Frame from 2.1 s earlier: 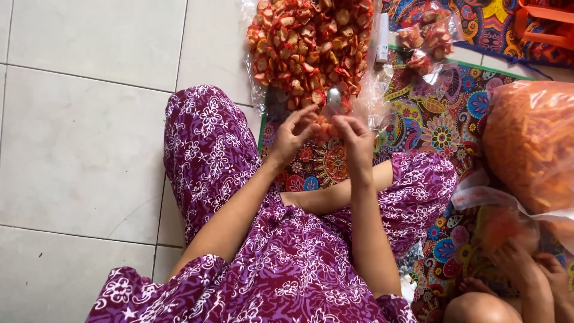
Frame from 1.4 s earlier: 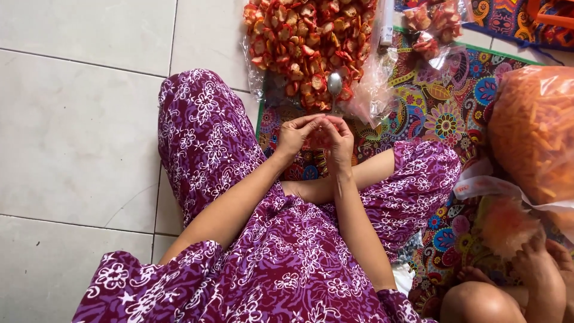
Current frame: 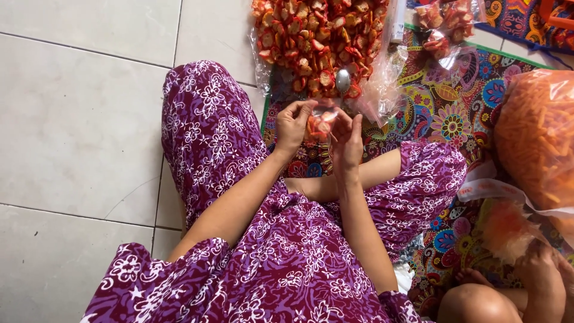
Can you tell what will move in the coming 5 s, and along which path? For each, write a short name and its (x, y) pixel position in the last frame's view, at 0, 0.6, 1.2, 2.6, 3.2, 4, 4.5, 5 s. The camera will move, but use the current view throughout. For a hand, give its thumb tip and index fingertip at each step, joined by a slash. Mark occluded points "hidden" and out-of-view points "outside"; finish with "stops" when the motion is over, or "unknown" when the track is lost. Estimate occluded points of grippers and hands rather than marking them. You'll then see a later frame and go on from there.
small clear bag of red chips: (320, 123) (320, 117) (351, 146) (449, 45) stops
small clear plastic bag: hidden hidden hidden (438, 100) (341, 104) (326, 120) (334, 122) (316, 117)
left hand: (316, 102)/(318, 103) (325, 104)/(322, 102) (331, 148)/(326, 123) (317, 112)/(321, 110) (320, 125)/(319, 121) (323, 136)/(324, 136) (322, 131)/(317, 136) (329, 119)/(306, 108)
right hand: (362, 115)/(335, 107) (331, 132)/(332, 132) (355, 145)/(358, 139) (417, 118)/(460, 106) (319, 126)/(324, 108) (323, 131)/(332, 118) (344, 127)/(355, 117) (325, 136)/(324, 131)

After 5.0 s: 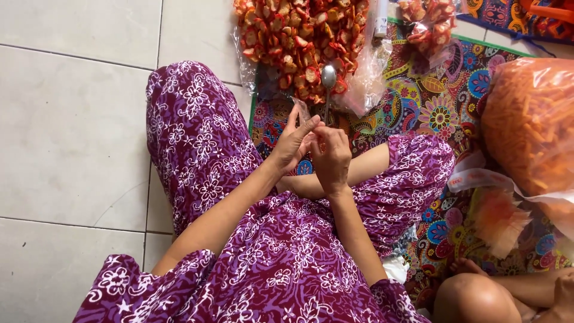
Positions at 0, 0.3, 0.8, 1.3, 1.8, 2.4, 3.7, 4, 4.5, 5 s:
small clear plastic bag: (305, 117) (304, 116) (292, 123) (275, 123) (289, 117) (283, 117) (296, 108) (295, 101) (295, 96) (302, 84)
metal spoon: (328, 92) (328, 92) (328, 92) (328, 92) (324, 101) (354, 63) (348, 84) (350, 88) (351, 78) (375, 76)
left hand: (318, 117)/(295, 107) (311, 117)/(293, 106) (309, 118)/(294, 111) (297, 114)/(277, 111) (281, 105)/(282, 103) (277, 103)/(279, 103) (276, 80)/(280, 95) (276, 71)/(285, 87) (273, 68)/(280, 84) (277, 55)/(292, 72)
right hand: (314, 135)/(313, 130) (318, 132)/(319, 128) (311, 133)/(308, 130) (294, 137)/(291, 136) (318, 132)/(324, 123) (360, 63)/(358, 52) (354, 81)/(358, 74) (360, 88)/(366, 81) (367, 82)/(375, 76) (394, 74)/(402, 63)

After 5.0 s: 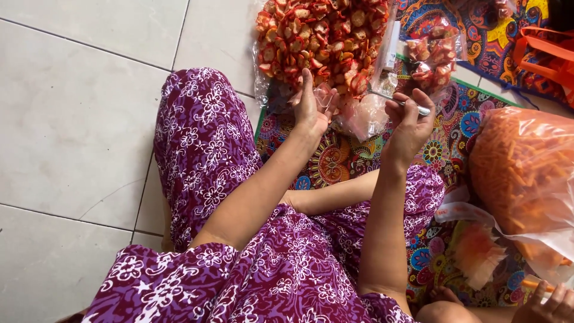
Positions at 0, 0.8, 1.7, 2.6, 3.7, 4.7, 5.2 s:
small clear plastic bag: (321, 99) (335, 94) (294, 129) (296, 130) (331, 103) (309, 94) (312, 98)
metal spoon: (393, 100) (354, 102) (352, 125) (361, 117) (376, 100) (364, 117) (362, 108)
left hand: (305, 69)/(312, 88) (314, 67)/(335, 79) (283, 104)/(294, 124) (281, 105)/(296, 125) (312, 80)/(332, 92) (293, 71)/(309, 84) (295, 74)/(312, 88)
right hand: (412, 100)/(420, 92) (359, 108)/(356, 103) (370, 120)/(370, 114) (377, 113)/(378, 107) (398, 109)/(403, 102) (375, 111)/(377, 105) (372, 106)/(376, 101)

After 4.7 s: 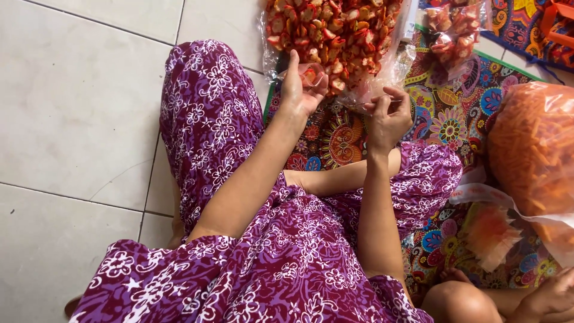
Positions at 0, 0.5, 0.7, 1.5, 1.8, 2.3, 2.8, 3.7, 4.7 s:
small clear plastic bag: (310, 77) (313, 81) (317, 82) (343, 77) (340, 78) (320, 68) (327, 89) (366, 75) (327, 116)
metal spoon: (370, 101) (368, 92) (369, 91) (392, 88) (378, 80) (366, 94) (338, 99) (342, 105) (342, 105)
left hand: (293, 52)/(311, 66) (295, 55)/(314, 70) (300, 56)/(314, 70) (319, 53)/(347, 64) (322, 53)/(344, 67) (312, 52)/(317, 62) (324, 69)/(318, 66) (328, 69)/(329, 56) (336, 107)/(333, 102)
right hand: (382, 95)/(384, 88) (379, 89)/(383, 83) (384, 91)/(389, 86) (415, 90)/(421, 79) (387, 87)/(388, 82) (368, 116)/(368, 100) (328, 139)/(330, 107) (365, 86)/(371, 90) (366, 94)/(368, 84)

